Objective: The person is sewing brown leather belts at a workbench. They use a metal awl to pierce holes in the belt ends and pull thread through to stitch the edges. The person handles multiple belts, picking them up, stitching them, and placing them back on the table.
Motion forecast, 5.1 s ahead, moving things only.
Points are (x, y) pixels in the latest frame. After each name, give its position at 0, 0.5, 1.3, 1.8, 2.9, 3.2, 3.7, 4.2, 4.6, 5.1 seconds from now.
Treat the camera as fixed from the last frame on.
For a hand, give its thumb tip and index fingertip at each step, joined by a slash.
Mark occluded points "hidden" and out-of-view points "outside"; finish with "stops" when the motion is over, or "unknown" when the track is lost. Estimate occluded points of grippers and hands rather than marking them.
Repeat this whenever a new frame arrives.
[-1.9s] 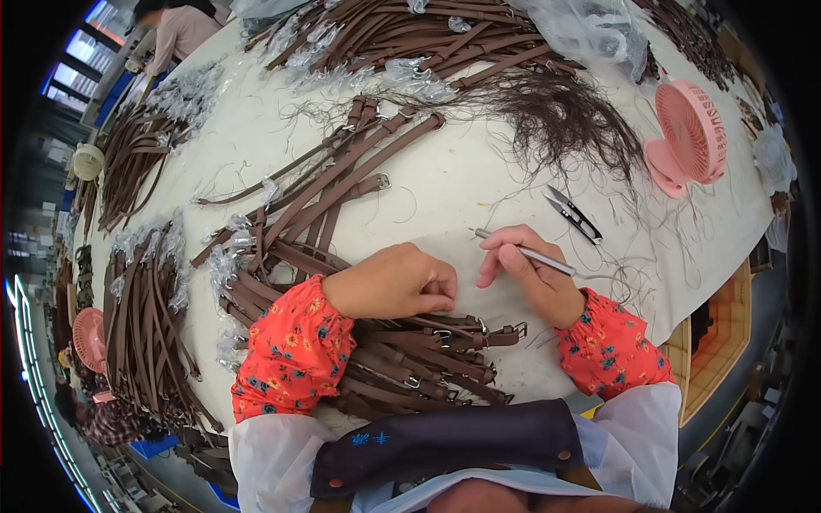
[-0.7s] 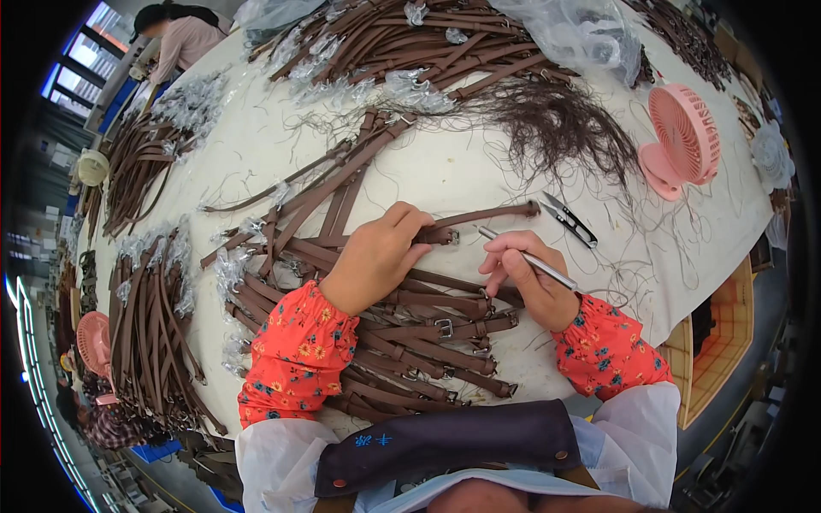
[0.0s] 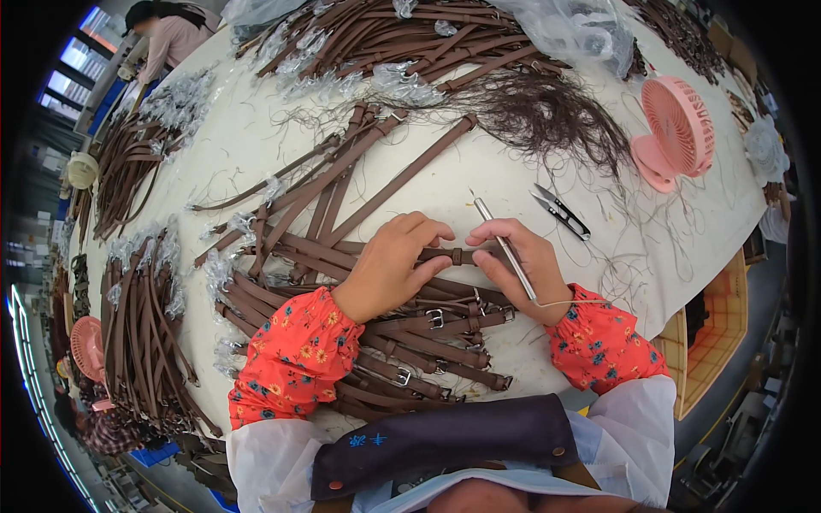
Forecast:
metal awl: (505, 249) (500, 251) (519, 238) (522, 235) (524, 233) (525, 232) (531, 229) (527, 232) (527, 235) (524, 238)
brown leather belt: (436, 255) (432, 250) (463, 253) (462, 255) (463, 254) (451, 253) (457, 252) (464, 254) stops
left hand: (446, 265)/(448, 239) (403, 256)/(408, 232) (448, 257)/(442, 248) (449, 254)/(440, 248) (447, 253)/(436, 246) (439, 238)/(433, 234) (443, 260)/(435, 252) (446, 262)/(446, 253) (447, 262)/(444, 250) (448, 257)/(443, 247)
right hand: (480, 255)/(477, 234) (481, 267)/(476, 240) (500, 236)/(489, 222) (502, 231)/(485, 257) (502, 229)/(483, 247) (504, 229)/(486, 241) (517, 221)/(495, 227) (511, 226)/(491, 249) (507, 229)/(487, 254) (499, 234)/(482, 255)

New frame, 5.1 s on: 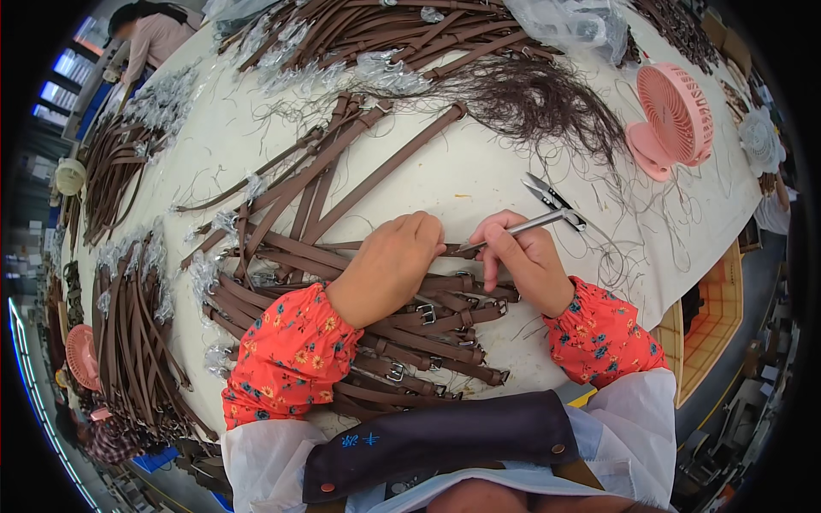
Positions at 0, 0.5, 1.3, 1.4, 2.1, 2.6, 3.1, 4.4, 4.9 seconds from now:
metal awl: (517, 230) (517, 229) (518, 229) (518, 229) (519, 228) (518, 228) (504, 252) (528, 221) (511, 239)
brown leather belt: (453, 251) (455, 250) (455, 250) (454, 250) (452, 249) (445, 251) (417, 298) stops
brown leather belt: (373, 183) (373, 183) (373, 183) (373, 183) (373, 183) (373, 183) (401, 161) (440, 257) (443, 260)

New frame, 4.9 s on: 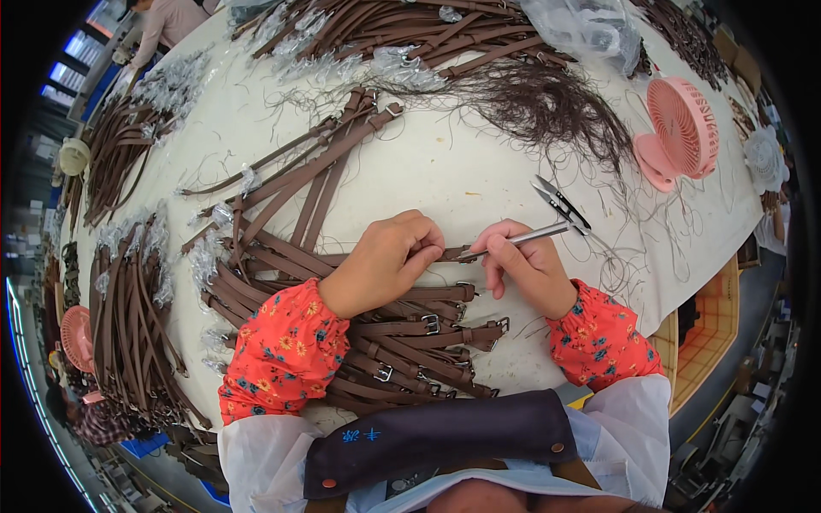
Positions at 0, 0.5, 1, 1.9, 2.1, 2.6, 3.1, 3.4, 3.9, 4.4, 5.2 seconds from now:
right hand: (493, 238)/(476, 254) (488, 241)/(471, 255) (490, 240)/(472, 253) (489, 239)/(471, 249) (489, 240)/(471, 250) (503, 228)/(480, 232) (490, 238)/(470, 226) (499, 232)/(475, 225) (490, 242)/(474, 257) (486, 243)/(471, 259) (489, 238)/(472, 252)

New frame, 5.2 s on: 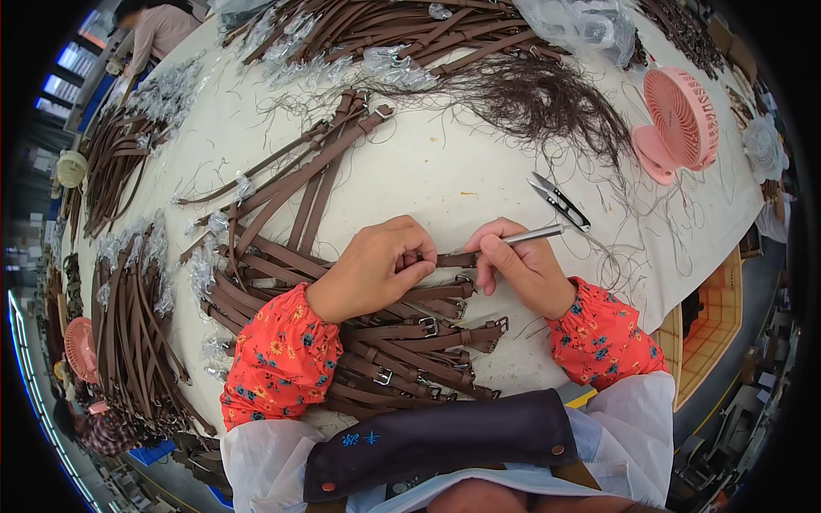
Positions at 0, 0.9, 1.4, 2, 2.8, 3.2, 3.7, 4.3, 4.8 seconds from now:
metal awl: (512, 239) (493, 271) (508, 271) (502, 245) (499, 245) (488, 253) (494, 248) (509, 239) (509, 240)
brown leather belt: (446, 260) (434, 275) stops
brown leather belt: (296, 182) (296, 182) (430, 244) (434, 251) (434, 254) (432, 257) (446, 255) stops
left hand: (427, 269)/(425, 263) (397, 249)/(401, 232) (406, 243)/(410, 230) (429, 265)/(429, 235) (423, 263)/(425, 245) (402, 262)/(402, 250) (428, 268)/(427, 257) (431, 256)/(426, 250) (433, 255)/(427, 251)
right hand: (486, 239)/(470, 253) (471, 275)/(453, 268) (482, 272)/(462, 262) (480, 245)/(460, 232) (475, 251)/(463, 232) (468, 268)/(459, 245) (472, 251)/(463, 228) (490, 237)/(473, 249) (486, 240)/(470, 251)

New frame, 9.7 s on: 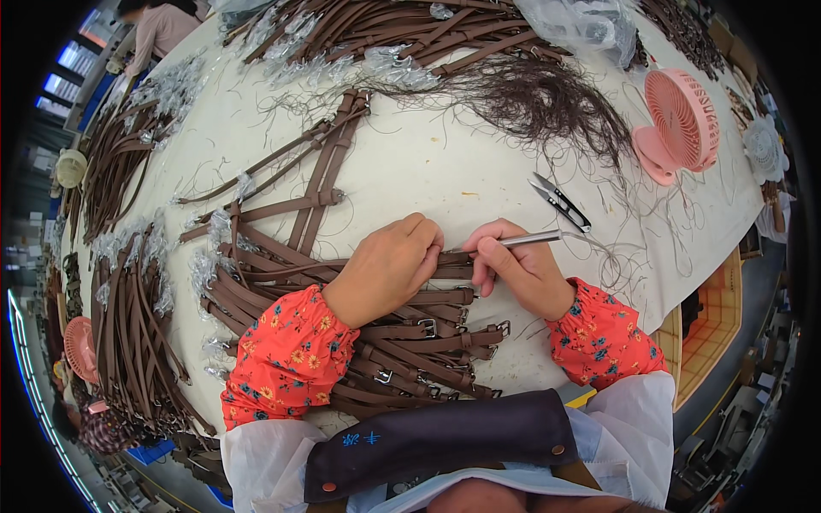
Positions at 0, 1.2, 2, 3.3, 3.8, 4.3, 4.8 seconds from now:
metal awl: (511, 241) (512, 241) (513, 242) (491, 291) (525, 256) (493, 242) (498, 237)
brown leather belt: (449, 259) (442, 258) (442, 258) (373, 305) stops
brown leather belt: (269, 209) (269, 209) (269, 209) (249, 217) (301, 224) (330, 241) (380, 232)
left hand: (431, 251)/(431, 245) (425, 241)/(428, 228) (423, 241)/(428, 230) (331, 213)/(329, 188) (421, 231)/(415, 204) (450, 260)/(449, 236) (388, 244)/(392, 214)
right hand: (485, 242)/(466, 251) (487, 242)/(471, 254) (487, 244)/(471, 255) (470, 300)/(450, 298) (494, 275)/(490, 256) (468, 260)/(466, 237) (472, 253)/(474, 235)

